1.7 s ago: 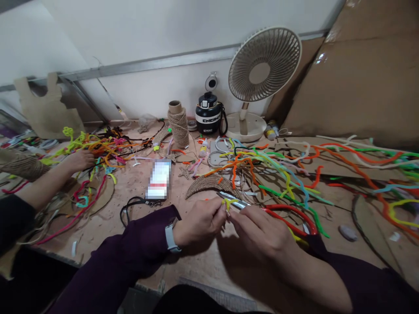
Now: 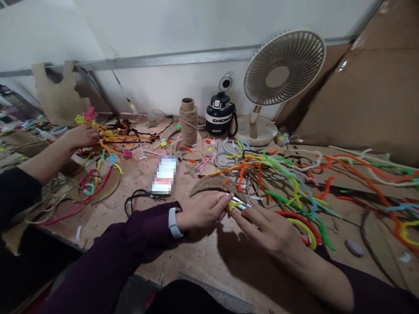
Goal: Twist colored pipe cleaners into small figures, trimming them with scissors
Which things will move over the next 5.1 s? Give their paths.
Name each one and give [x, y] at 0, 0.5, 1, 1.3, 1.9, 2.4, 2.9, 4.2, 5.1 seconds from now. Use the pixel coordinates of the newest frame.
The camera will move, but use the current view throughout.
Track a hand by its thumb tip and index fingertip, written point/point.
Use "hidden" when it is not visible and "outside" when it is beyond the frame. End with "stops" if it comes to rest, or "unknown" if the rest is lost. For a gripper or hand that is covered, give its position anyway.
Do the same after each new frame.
yellow pipe cleaner: [232, 205] [235, 197] [236, 196] [235, 197] [234, 196] [234, 196] [234, 198] [234, 201] [235, 222]
left hand: [233, 194]/[224, 211] [229, 194]/[224, 207] [231, 201]/[228, 211] [230, 198]/[227, 211] [232, 198]/[227, 212] [225, 186]/[226, 204] [229, 199]/[226, 208] [231, 198]/[227, 206] [238, 225]/[222, 226]
right hand: [243, 221]/[230, 212] [244, 206]/[239, 205] [243, 209]/[236, 202] [244, 213]/[232, 204] [241, 217]/[230, 207] [243, 207]/[239, 210] [241, 211]/[237, 210] [235, 214]/[234, 223] [240, 213]/[233, 213]

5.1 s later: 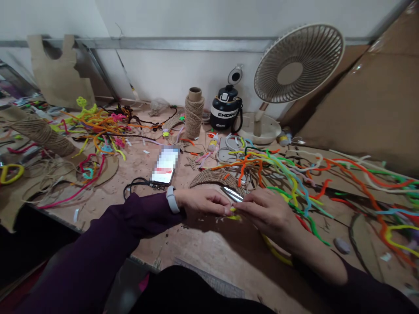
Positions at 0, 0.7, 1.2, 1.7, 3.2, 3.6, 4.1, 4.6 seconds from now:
yellow pipe cleaner: [234, 215] [233, 199] [235, 203] [254, 190] [252, 188] [246, 196] [237, 199] [234, 196]
left hand: [239, 216]/[222, 218] [237, 205]/[230, 208] [238, 208]/[227, 215] [238, 196]/[233, 207] [239, 204]/[236, 210] [234, 205]/[234, 208] [232, 203]/[232, 204] [234, 190]/[227, 201]
right hand: [240, 206]/[233, 206] [252, 197]/[240, 197] [250, 200]/[239, 200] [244, 202]/[243, 206] [249, 199]/[245, 196] [256, 197]/[244, 192] [242, 205]/[242, 213] [245, 203]/[240, 201]

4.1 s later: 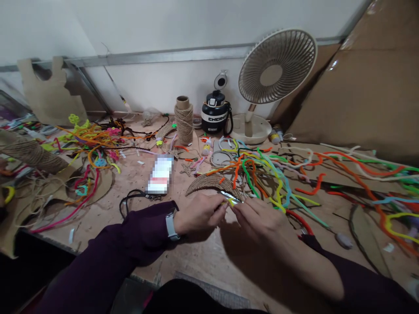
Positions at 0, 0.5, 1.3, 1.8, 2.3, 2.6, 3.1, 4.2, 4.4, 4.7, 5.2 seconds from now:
left hand: [228, 207]/[229, 209] [228, 194]/[223, 206] [234, 197]/[226, 210] [233, 195]/[228, 210] [233, 195]/[224, 207] [224, 186]/[223, 203] [227, 198]/[226, 205] [224, 200]/[225, 206] [225, 201]/[225, 207] [225, 201]/[225, 207] [227, 198]/[224, 207]
right hand: [238, 208]/[239, 216] [240, 206]/[236, 205] [238, 211]/[233, 205] [235, 214]/[230, 207] [234, 214]/[228, 206] [239, 208]/[233, 202] [240, 206]/[235, 201] [239, 206]/[235, 201] [238, 207]/[234, 201] [237, 209]/[232, 204] [235, 211]/[230, 206]

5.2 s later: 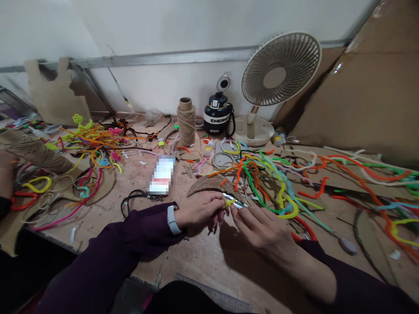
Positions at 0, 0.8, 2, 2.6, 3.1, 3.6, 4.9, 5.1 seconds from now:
yellow pipe cleaner: [229, 202] [228, 203] [234, 210] [233, 221] [231, 212] [230, 215] [231, 200] [231, 203]
left hand: [228, 200]/[226, 209] [225, 205]/[226, 211] [233, 202]/[226, 212] [238, 215]/[225, 225] [238, 218]/[232, 224] [232, 220]/[226, 226] [234, 202]/[232, 211] [231, 199]/[227, 210]
right hand: [237, 214]/[232, 209] [238, 212]/[232, 209] [231, 217]/[234, 222] [237, 215]/[233, 219] [242, 210]/[237, 214] [245, 213]/[236, 217] [244, 210]/[239, 212] [248, 210]/[239, 210]

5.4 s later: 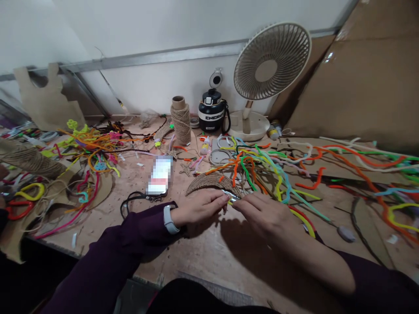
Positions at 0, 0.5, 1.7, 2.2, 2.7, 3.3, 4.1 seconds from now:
yellow pipe cleaner: [229, 200] [227, 197] [222, 186] [219, 184] [221, 191] [219, 181] [227, 192]
scissors with red and yellow handles: [263, 215] [265, 219] [266, 227] [262, 224] [260, 225] [258, 219] [261, 223]
left hand: [232, 196]/[225, 211] [227, 191]/[223, 204] [221, 183]/[227, 189] [225, 186]/[221, 191] [235, 209]/[226, 212] [225, 189]/[220, 199] [234, 199]/[224, 209]
right hand: [244, 207]/[233, 206] [237, 206]/[232, 209] [220, 203]/[220, 207] [227, 200]/[227, 206] [234, 215]/[239, 220] [233, 194]/[235, 203] [233, 201]/[238, 212]

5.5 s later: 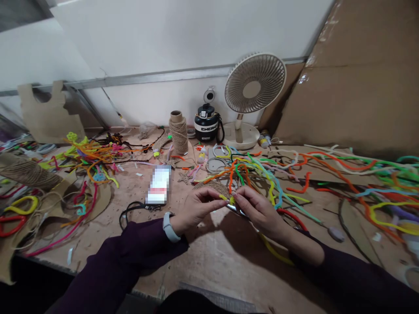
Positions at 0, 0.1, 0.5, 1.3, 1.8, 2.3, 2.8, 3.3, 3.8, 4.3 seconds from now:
yellow pipe cleaner: [229, 200] [229, 200] [228, 196] [230, 202] [227, 204] [208, 222] [220, 223] [218, 208] [226, 200] [225, 200]
left hand: [227, 204]/[221, 200] [226, 203]/[222, 201] [224, 198]/[221, 197] [229, 203]/[226, 202] [227, 205]/[223, 204] [226, 210]/[225, 208] [226, 202]/[223, 197] [227, 197]/[222, 195] [227, 200]/[222, 198] [226, 199]/[221, 199]
right hand: [234, 195]/[237, 205] [234, 196]/[236, 204] [235, 194]/[231, 199] [232, 194]/[234, 203] [231, 198]/[232, 205] [229, 205]/[231, 209] [230, 198]/[231, 201] [232, 195]/[230, 194] stops

